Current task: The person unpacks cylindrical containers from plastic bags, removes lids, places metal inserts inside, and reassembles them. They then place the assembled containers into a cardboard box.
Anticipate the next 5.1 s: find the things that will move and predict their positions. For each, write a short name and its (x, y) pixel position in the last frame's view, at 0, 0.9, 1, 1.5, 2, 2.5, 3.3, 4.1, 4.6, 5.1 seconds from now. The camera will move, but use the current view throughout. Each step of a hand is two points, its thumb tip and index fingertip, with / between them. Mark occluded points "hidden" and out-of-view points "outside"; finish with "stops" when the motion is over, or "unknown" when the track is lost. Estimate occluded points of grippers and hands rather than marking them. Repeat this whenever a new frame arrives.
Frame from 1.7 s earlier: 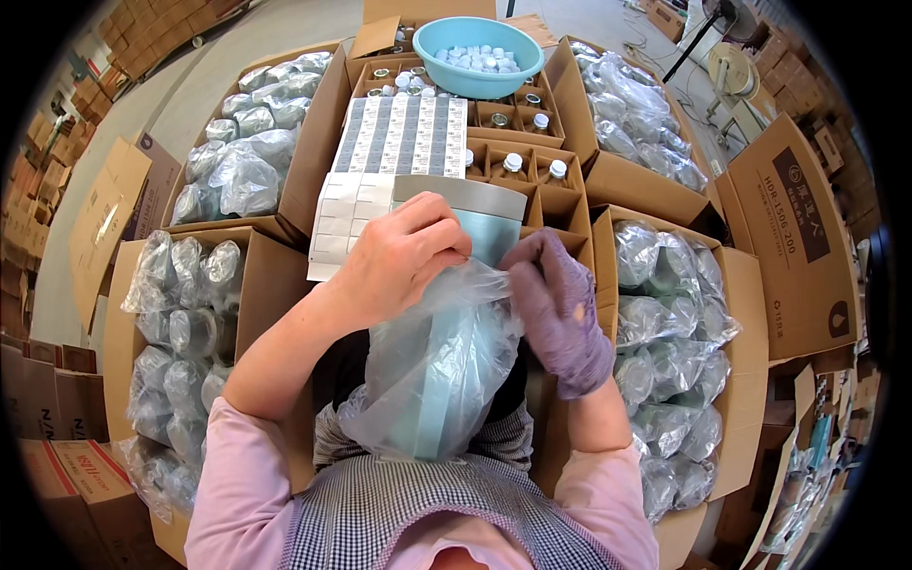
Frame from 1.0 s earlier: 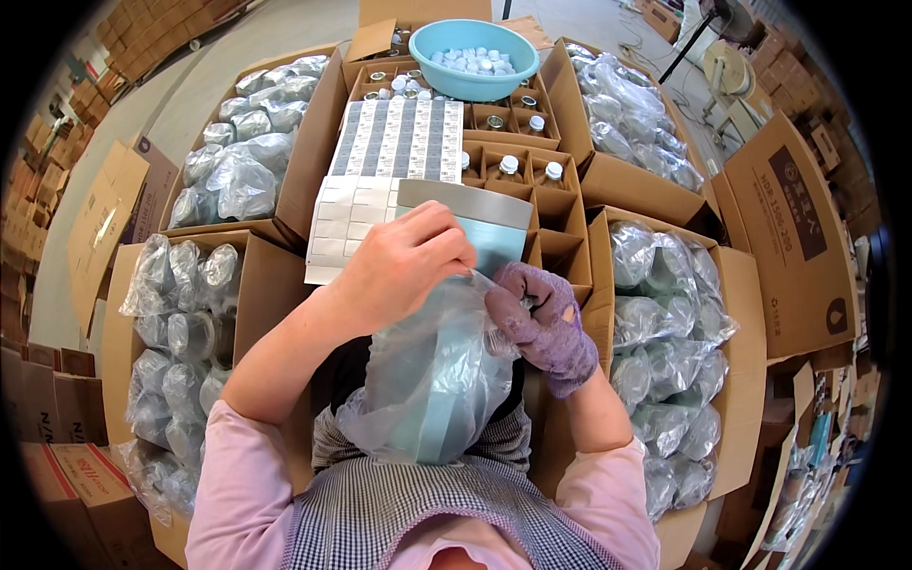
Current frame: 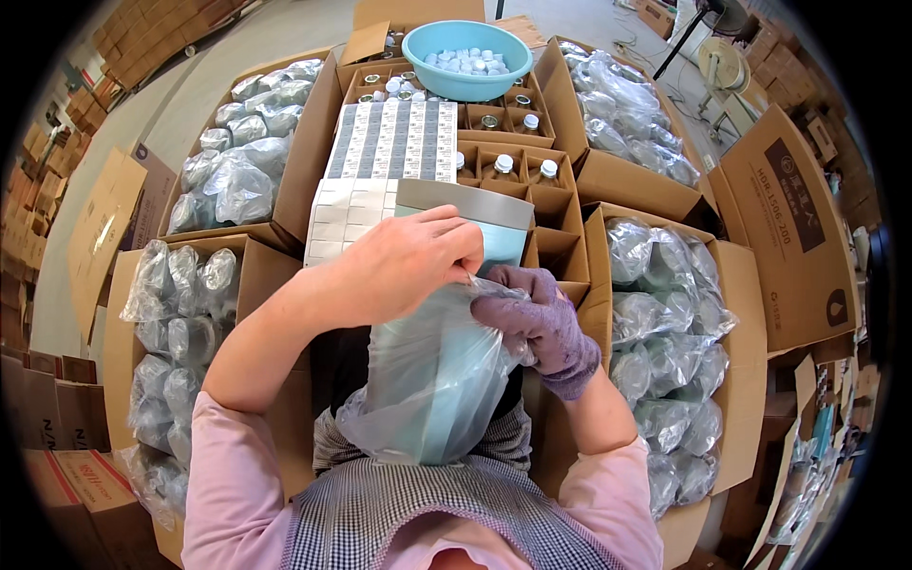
left hand: (457, 279)/(458, 268) (422, 320)/(421, 306) (423, 319)/(421, 304) (414, 305)/(418, 293) (409, 300)/(404, 303) (402, 304)/(404, 284) (389, 282)/(390, 284) (382, 261)/(381, 245) (280, 230)/(274, 231) (351, 302)/(348, 299)
right hand: (475, 313)/(482, 317) (445, 349)/(460, 342) (445, 349)/(460, 342) (432, 331)/(443, 314) (436, 337)/(451, 327) (444, 330)/(471, 278) (437, 325)/(441, 303) (399, 315)/(409, 224) (476, 369)/(449, 323) (510, 146)/(491, 171)

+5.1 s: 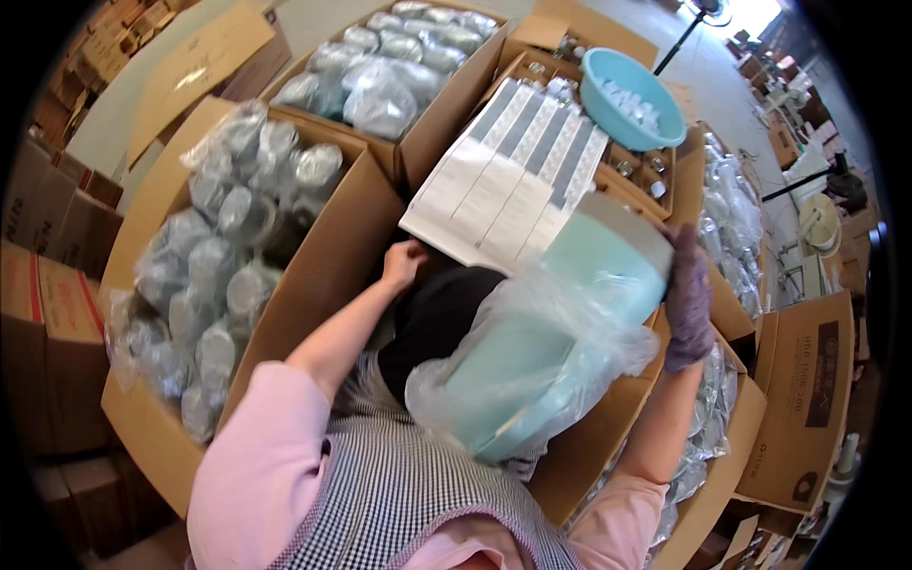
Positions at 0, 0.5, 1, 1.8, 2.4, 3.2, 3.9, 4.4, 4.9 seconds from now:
left hand: (424, 259)/(423, 255) (414, 248)/(414, 239) (421, 251)/(419, 250) (393, 254)/(381, 240) (573, 325)/(582, 308) (579, 328)/(598, 311) (576, 320)/(592, 310) (581, 320)/(597, 313) (575, 339)/(583, 329)
right hand: (684, 226)/(645, 229) (679, 242)/(635, 253) (699, 258)/(656, 261) (667, 272)/(646, 264) (651, 276)/(646, 271) (648, 279)/(647, 282) (646, 287)/(645, 280) (645, 289)/(645, 283) (652, 296)/(649, 294)

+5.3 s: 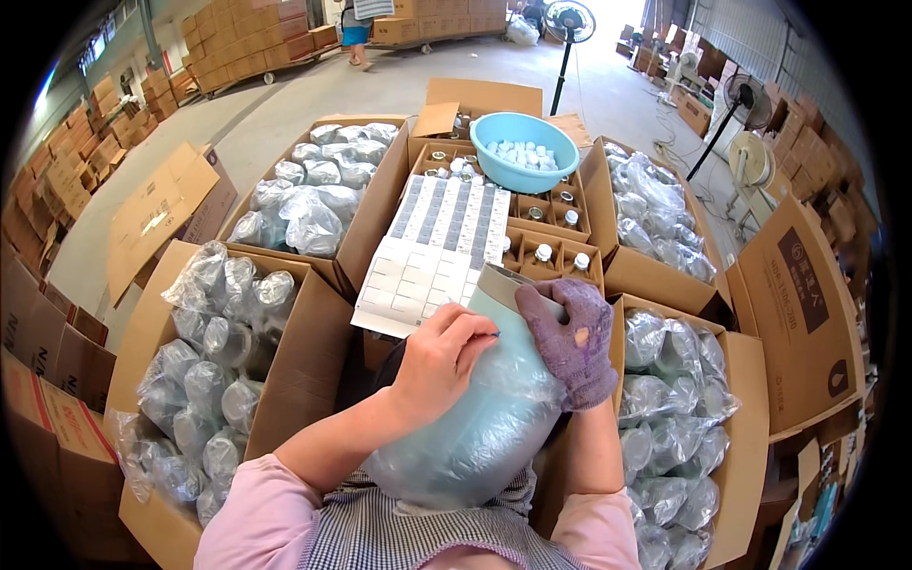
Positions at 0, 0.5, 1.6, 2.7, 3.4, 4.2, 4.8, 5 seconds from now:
left hand: (486, 338)/(485, 330) (473, 385)/(472, 376) (479, 352)/(493, 339) (495, 349)/(496, 338) (493, 364)/(494, 354) (483, 343)/(480, 330) (481, 357)/(471, 348) (481, 356)/(460, 352)
right hand: (523, 300)/(524, 291) (528, 297)/(537, 292) stops

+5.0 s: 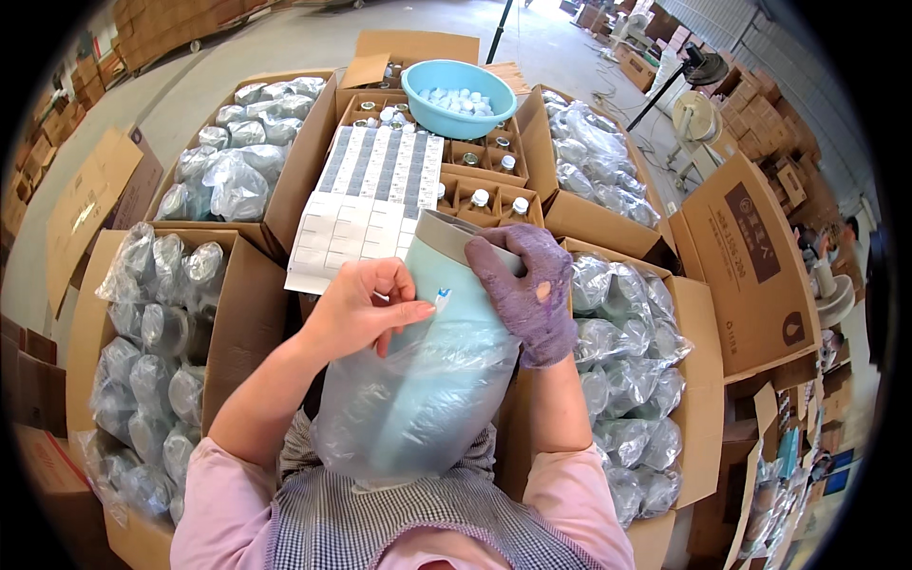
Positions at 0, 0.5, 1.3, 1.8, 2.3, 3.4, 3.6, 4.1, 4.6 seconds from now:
left hand: (428, 309)/(404, 308) (429, 290)/(404, 298) (444, 291)/(422, 293) (455, 292)/(430, 294) (445, 301)/(441, 284) (403, 303)/(393, 293) (427, 295)/(430, 277) (433, 307)/(431, 300) (437, 298)/(437, 289)
right hand: (471, 251)/(483, 241) (476, 249)/(484, 238) (475, 248)/(488, 237) (479, 249)/(490, 239) (476, 246)/(483, 235) (467, 243)/(478, 236) (460, 242)/(471, 235) (459, 244)/(473, 237) (453, 247)/(468, 238)

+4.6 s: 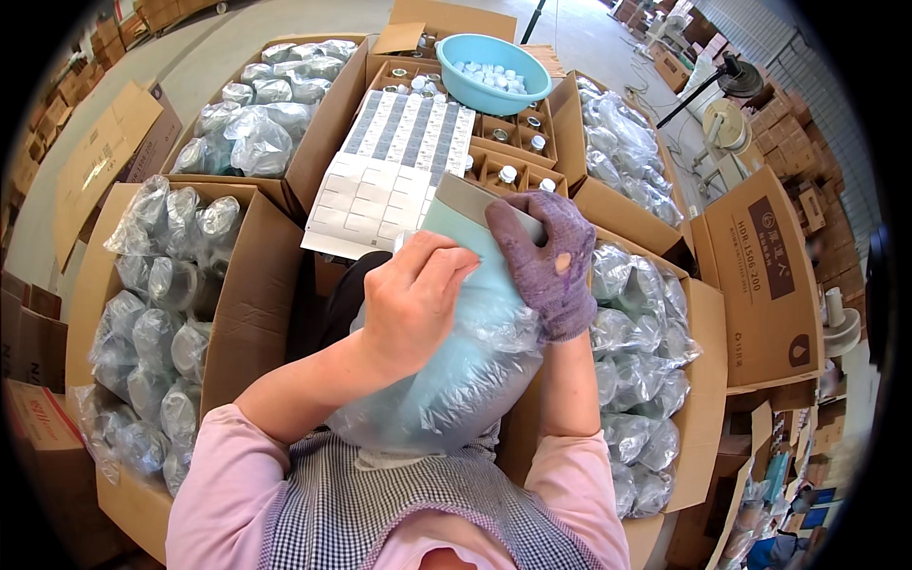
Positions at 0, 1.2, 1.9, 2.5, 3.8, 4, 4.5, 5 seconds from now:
left hand: (465, 267)/(467, 256) (457, 268)/(466, 264) (464, 270)/(463, 258) (456, 278)/(453, 269) (336, 215)/(327, 210) (274, 237)/(272, 240) (295, 271)/(289, 277) (280, 276)/(278, 280)
right hand: (487, 216)/(502, 209) (488, 219)/(505, 214) (488, 215)/(502, 211) (498, 220)/(507, 209) (512, 220)/(523, 214) (520, 221)/(527, 215) (515, 214)/(523, 208) (508, 209)/(517, 206)

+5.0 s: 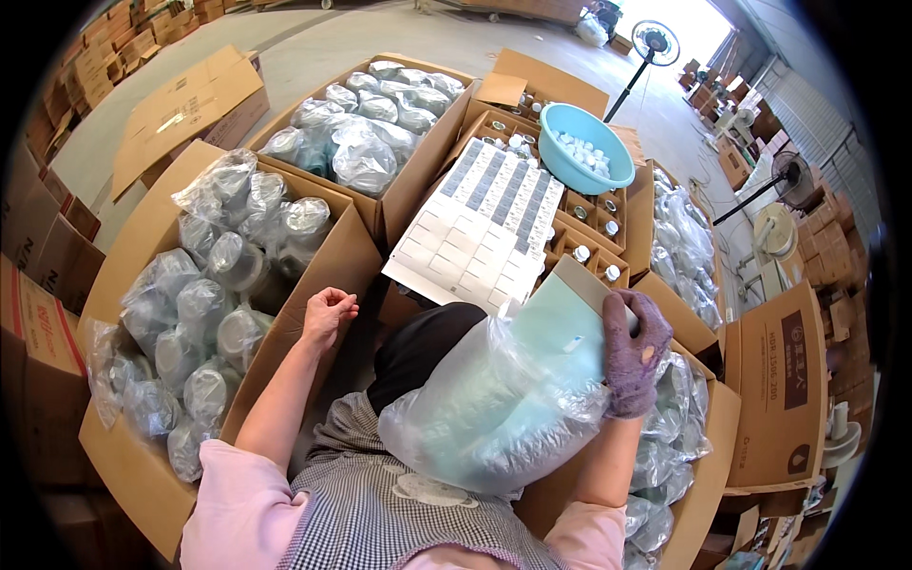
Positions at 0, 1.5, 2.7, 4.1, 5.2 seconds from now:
left hand: (352, 293)/(349, 296) (350, 305)/(349, 296) (356, 316)/(353, 307) (480, 432)/(483, 373) (507, 239)/(508, 226)
right hand: (606, 301)/(612, 300) (622, 292)/(625, 290) (624, 298)/(633, 293) (598, 298)/(597, 270) (647, 307)/(616, 294)

